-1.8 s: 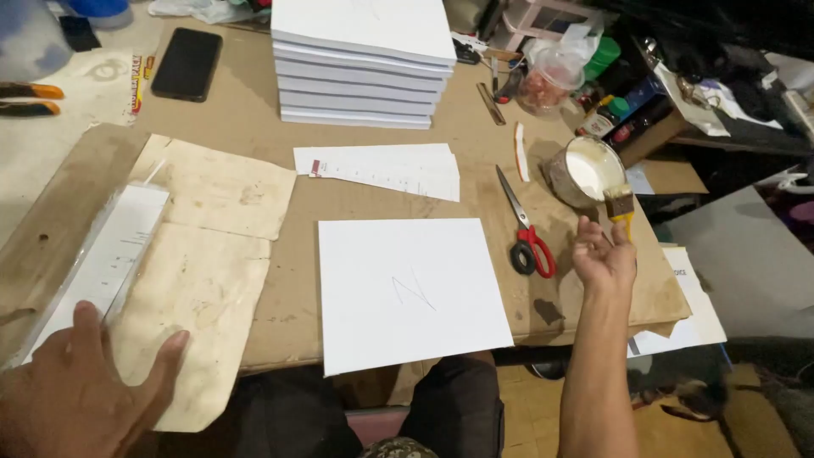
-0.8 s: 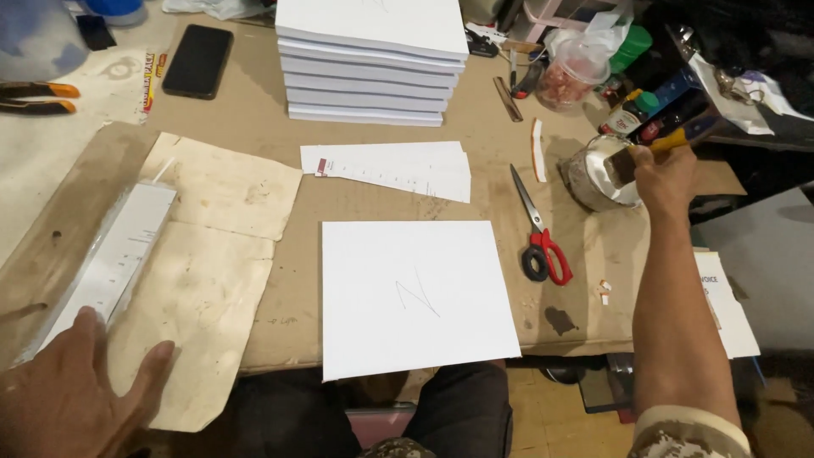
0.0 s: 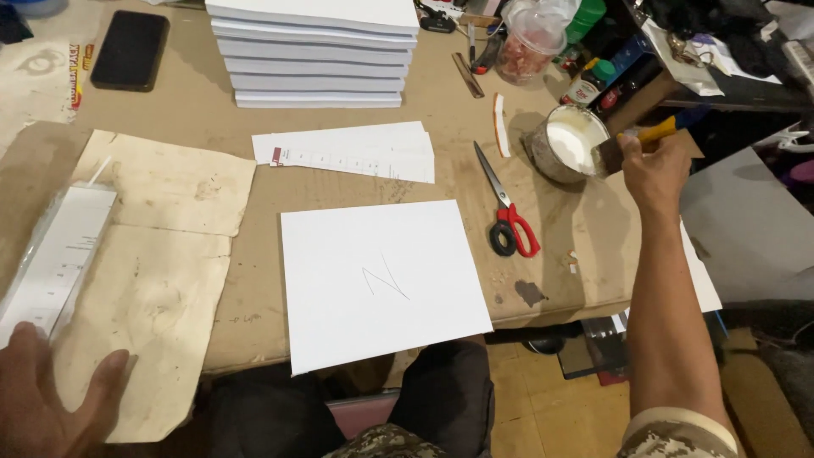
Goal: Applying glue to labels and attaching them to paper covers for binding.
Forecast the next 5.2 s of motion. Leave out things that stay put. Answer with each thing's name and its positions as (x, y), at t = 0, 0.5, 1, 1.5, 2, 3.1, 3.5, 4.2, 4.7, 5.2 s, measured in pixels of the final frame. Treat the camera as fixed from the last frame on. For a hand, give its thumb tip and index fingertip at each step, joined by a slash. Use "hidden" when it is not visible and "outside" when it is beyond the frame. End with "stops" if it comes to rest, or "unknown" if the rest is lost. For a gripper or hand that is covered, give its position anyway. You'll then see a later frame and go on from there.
yellow-handled glue brush: (649, 134) (641, 137) (84, 196) (36, 178) (20, 218) outside outside outside outside outside
left hand: (126, 360)/(49, 339) (126, 354)/(39, 327) (106, 372)/(28, 349) (88, 366)/(18, 379) (83, 365)/(19, 367) (67, 242)/(90, 239) (18, 243)/(63, 234) (14, 242)/(66, 240) (39, 234)/(82, 233) (61, 227)/(79, 229)
right hand: (625, 134)/(642, 162) (643, 127)/(646, 135) (70, 230)/(72, 211) (26, 208)/(55, 186) (10, 249)/(36, 233) outside outside/(29, 266) (11, 358)/outside outside outside

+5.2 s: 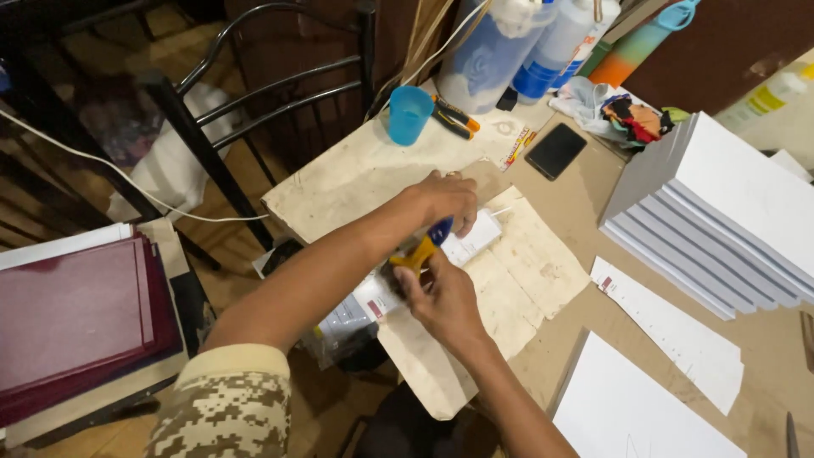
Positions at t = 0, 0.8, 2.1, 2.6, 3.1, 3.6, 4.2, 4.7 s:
yellow-handled glue brush: (415, 257) (498, 201) outside outside stops
white paper label strip: (430, 261) (430, 261) hidden (736, 326) outside outside outside outside
left hand: (458, 226)/(466, 235) (356, 317)/(377, 295) unknown
right hand: (397, 274)/(408, 266) (479, 215)/(492, 210) outside outside outside outside outside outside

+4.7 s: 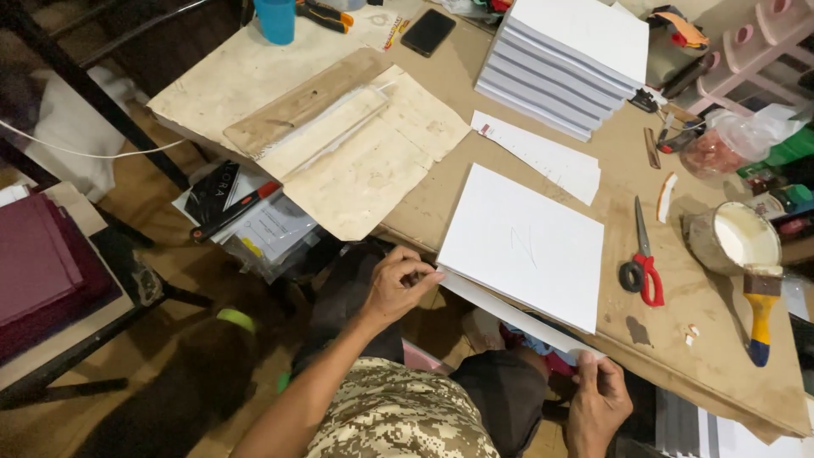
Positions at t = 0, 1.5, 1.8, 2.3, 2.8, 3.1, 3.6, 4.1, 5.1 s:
white paper label strip: (516, 316) (503, 308) (500, 302) (502, 302) (500, 302) (512, 305) (503, 298) (501, 291) (500, 293)
left hand: (440, 278)/(433, 275) (436, 270)/(430, 267) (436, 270)/(427, 268) (435, 273)/(430, 267) (437, 272)/(431, 268) (444, 274)/(433, 254) (435, 261)/(442, 245) stops
right hand: (589, 352)/(584, 357) (578, 346)/(573, 346) (582, 340)/(582, 341) (588, 340)/(582, 342) (584, 340)/(581, 344) (590, 338)/(614, 333) (563, 330)/(585, 316) (458, 277)/(471, 249) (444, 279)/(464, 246)

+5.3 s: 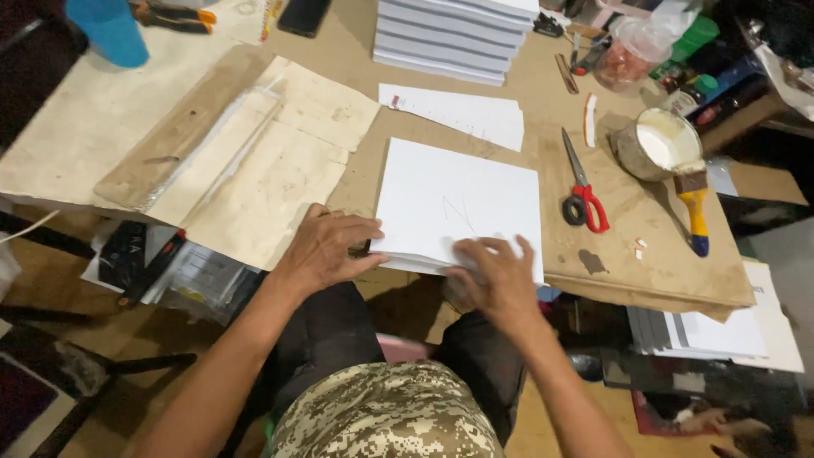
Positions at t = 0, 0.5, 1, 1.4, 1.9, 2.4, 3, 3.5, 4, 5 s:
white paper label strip: (450, 270) (459, 274) (459, 275) (460, 276) (458, 275) (453, 273) (456, 271) (456, 275) (440, 289) (477, 299)
white paper booklet marked N: (459, 209) (459, 209) (459, 209) (459, 209) (459, 209) (459, 209) (459, 209) (458, 213) (444, 225) (587, 212)
left hand: (384, 255)/(381, 238) (376, 263)/(376, 228) (396, 277)/(403, 273) (393, 262)/(404, 257) (402, 257)/(413, 240) (380, 254)/(389, 230) (384, 256)/(398, 228) (387, 277)/(392, 213) (397, 284)/(422, 237) (467, 200)/(422, 88)
right hand: (450, 273)/(453, 249) (533, 292)/(533, 266) (530, 300)/(516, 289) (528, 293)/(520, 281) (495, 285)/(488, 271) (520, 288)/(529, 263) (486, 277)/(485, 269) (557, 260)/(552, 248) (525, 280)/(535, 276) (632, 299)/(661, 281)

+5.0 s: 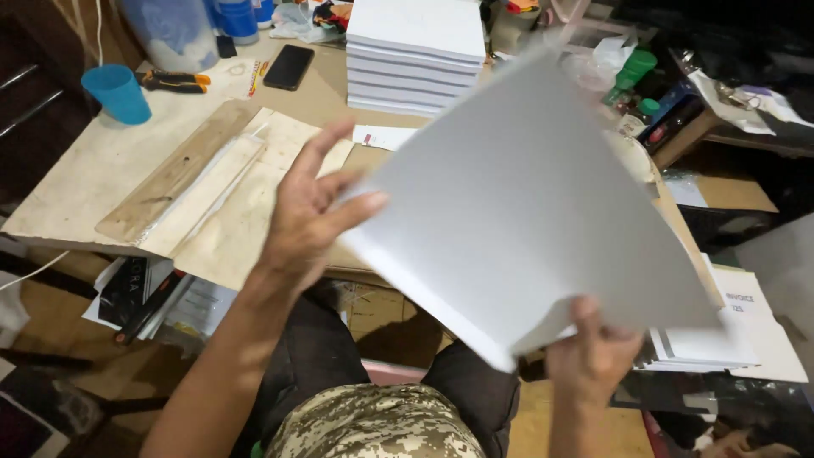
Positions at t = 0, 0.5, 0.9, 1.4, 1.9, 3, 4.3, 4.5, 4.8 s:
white paper label strip: (422, 302) (436, 274) (430, 265) stops
white paper booklet marked N: (528, 223) (436, 223) stops
left hand: (386, 207)/(350, 123) (358, 222)/(348, 184) (348, 271)/(358, 226) (368, 260)/(364, 229) (365, 259)/(353, 225) (375, 276)/(400, 259) (390, 294)/(421, 250) (397, 299)/(422, 248) (385, 291)/(389, 226)
right hand: (574, 298)/(601, 280) (490, 207)/(504, 201) (531, 298)/(536, 257) (508, 274)/(524, 252) (503, 270)/(521, 255) (501, 264)/(514, 257) (481, 286)/(471, 266) (485, 283)/(482, 265) (481, 283)/(483, 265)

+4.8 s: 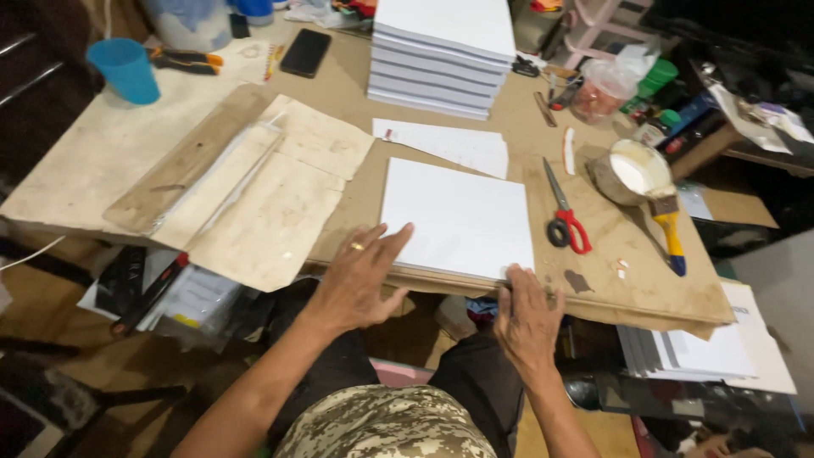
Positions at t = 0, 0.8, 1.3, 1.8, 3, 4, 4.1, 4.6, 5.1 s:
white paper booklet marked N: (457, 218) (457, 218) (457, 218) (457, 218) (453, 221) (443, 257) (460, 254) (551, 155) (497, 257)
left hand: (406, 295)/(417, 229) (364, 289)/(387, 221) (388, 262)/(395, 230) (383, 261)/(393, 229) (379, 262)/(393, 220) (474, 301)/(499, 294) (463, 290)/(499, 278) (510, 161)/(454, 84) (415, 226)/(408, 159)
right hand: (503, 290)/(506, 272) (464, 282)/(484, 262) (396, 265)/(397, 260) (518, 285)/(516, 279) (502, 242)/(514, 241) (492, 239)/(497, 210) (540, 244)/(537, 222) (563, 363)/(555, 293) (597, 289)/(596, 260)

